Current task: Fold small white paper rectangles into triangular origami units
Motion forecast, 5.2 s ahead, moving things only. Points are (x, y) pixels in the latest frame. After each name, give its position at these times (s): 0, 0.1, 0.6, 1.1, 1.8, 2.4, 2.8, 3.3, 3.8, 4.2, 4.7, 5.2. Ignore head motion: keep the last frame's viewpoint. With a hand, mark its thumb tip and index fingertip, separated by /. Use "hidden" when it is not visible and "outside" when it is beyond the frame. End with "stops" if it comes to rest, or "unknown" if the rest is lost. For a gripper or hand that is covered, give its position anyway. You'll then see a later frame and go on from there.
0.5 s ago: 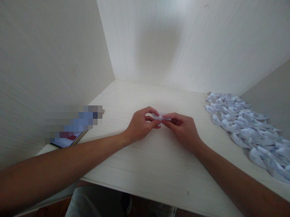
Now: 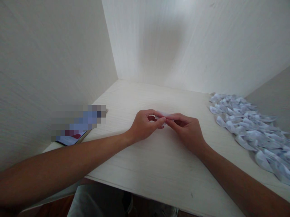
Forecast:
small white folded paper: (164, 118) (164, 119) (163, 119) (163, 119) (167, 120) (169, 123) (173, 125) (168, 126) (170, 123) (168, 119) (168, 116) (169, 115)
left hand: (169, 120)/(165, 119) (169, 118)/(163, 119) (166, 120)/(158, 113) (164, 118)/(156, 109) (165, 119)/(165, 117) (170, 118)/(167, 115) (169, 120)/(169, 117) (170, 121)/(165, 123) (165, 123)/(163, 126) (163, 119)/(162, 122) (167, 117)/(162, 120) (165, 116)/(162, 118)
right hand: (166, 118)/(165, 119) (165, 119)/(166, 118) (163, 120)/(168, 116) (166, 119)/(172, 116) (171, 116)/(170, 118) (166, 118)/(167, 123) (168, 118)/(167, 122) (166, 123)/(166, 127) (164, 125)/(167, 124) (170, 115)/(171, 116) (172, 114)/(174, 112) (175, 113)/(175, 115)

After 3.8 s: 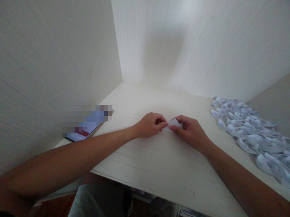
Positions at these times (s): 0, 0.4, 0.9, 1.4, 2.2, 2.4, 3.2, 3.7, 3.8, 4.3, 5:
small white folded paper: (173, 125) (171, 121) (172, 118) (173, 117) (175, 119) (173, 119) (174, 114) (175, 112) (175, 112) (176, 115) (176, 117)
left hand: (168, 124)/(166, 127) (166, 120)/(165, 123) (170, 119)/(166, 121) (168, 117)/(165, 119) (169, 122)/(170, 118) (167, 122)/(172, 118) (172, 115)/(167, 113) (174, 116)/(166, 113) (174, 118)/(165, 113) (179, 118)/(166, 114) (178, 117)/(166, 114)
right hand: (168, 126)/(170, 125) (173, 117)/(174, 118) (175, 116)/(177, 114) (179, 115)/(178, 117) (179, 117)/(181, 115) (178, 117)/(179, 116) (179, 115)/(178, 116) (180, 114)/(182, 116) (180, 114)/(183, 115) (175, 119)/(179, 113) (172, 119)/(177, 115)

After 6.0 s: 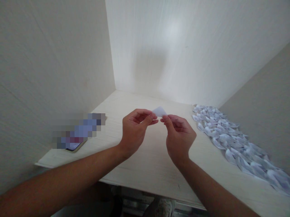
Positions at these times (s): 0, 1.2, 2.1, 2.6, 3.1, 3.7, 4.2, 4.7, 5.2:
small white folded paper: (159, 112) (158, 127) (155, 131) (155, 131) (153, 129) (154, 128) (156, 130) (157, 129) (159, 128)
left hand: (158, 114)/(152, 114) (155, 128)/(149, 125) (150, 128)/(148, 131) (150, 127)/(150, 132) (152, 133)/(149, 126) (152, 132)/(148, 125) (154, 133)/(149, 127) (155, 134)/(151, 128) (156, 132)/(153, 127)
right hand: (164, 115)/(167, 116) (163, 129)/(162, 131) (159, 130)/(158, 135) (157, 131)/(158, 136) (159, 130)/(160, 132) (155, 132)/(159, 125) (155, 133)/(160, 125) (158, 133)/(161, 125) (164, 130)/(163, 123)

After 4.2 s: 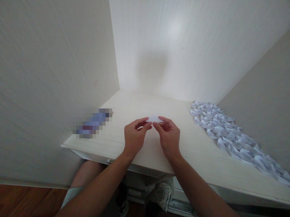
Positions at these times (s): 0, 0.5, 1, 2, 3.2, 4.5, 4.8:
small white folded paper: (154, 119) (155, 119) (157, 118) (163, 120) (156, 123) (146, 125) (145, 127)
left hand: (152, 122)/(149, 118) (153, 122)/(150, 118) (154, 121)/(151, 117) (157, 124)/(160, 120) (159, 123)/(154, 120) (150, 125)/(146, 122) (149, 127)/(146, 125)
right hand: (153, 121)/(158, 116) (156, 121)/(159, 116) (161, 119)/(160, 114) (164, 122)/(161, 116) (155, 122)/(152, 128) (148, 125)/(149, 124) (147, 125)/(147, 125)

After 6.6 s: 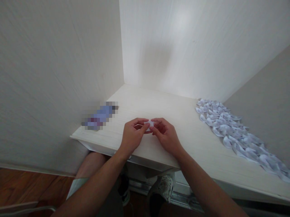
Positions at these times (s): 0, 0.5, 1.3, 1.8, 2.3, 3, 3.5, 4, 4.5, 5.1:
small white folded paper: (150, 125) (150, 127) (144, 140) (143, 139) (146, 140) (145, 140) (146, 138) (145, 138) (147, 138) (147, 135)
left hand: (152, 122)/(149, 121) (153, 128)/(149, 125) (143, 135)/(142, 137) (142, 138)/(143, 140) (139, 142)/(144, 144) (140, 155)/(147, 142) (143, 156)/(148, 143) (147, 161)/(147, 144) (146, 139)/(146, 141) (150, 136)/(149, 132)
right hand: (150, 126)/(150, 121) (152, 126)/(149, 123) (147, 136)/(145, 139) (148, 138)/(144, 140) (152, 143)/(146, 144) (150, 148)/(145, 149) (150, 149)/(146, 150) (154, 151)/(147, 142) (155, 149)/(147, 139) (152, 136)/(149, 135)

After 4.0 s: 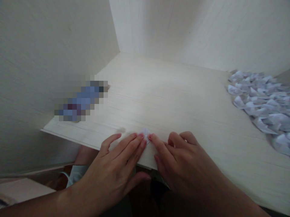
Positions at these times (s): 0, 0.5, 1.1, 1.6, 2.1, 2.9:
small white folded paper: (145, 134) (148, 136) (147, 135) (150, 135) (152, 137) (155, 139)
left hand: (147, 171)/(148, 144) (147, 137)/(147, 139) (151, 138)/(151, 131) (151, 139)/(150, 133) (155, 139)/(159, 135) (160, 142)/(159, 139)
right hand: (159, 156)/(148, 141) (159, 154)/(147, 139) (154, 139)/(150, 137) (155, 136)/(149, 133) (156, 136)/(154, 138) (159, 140)/(158, 141)

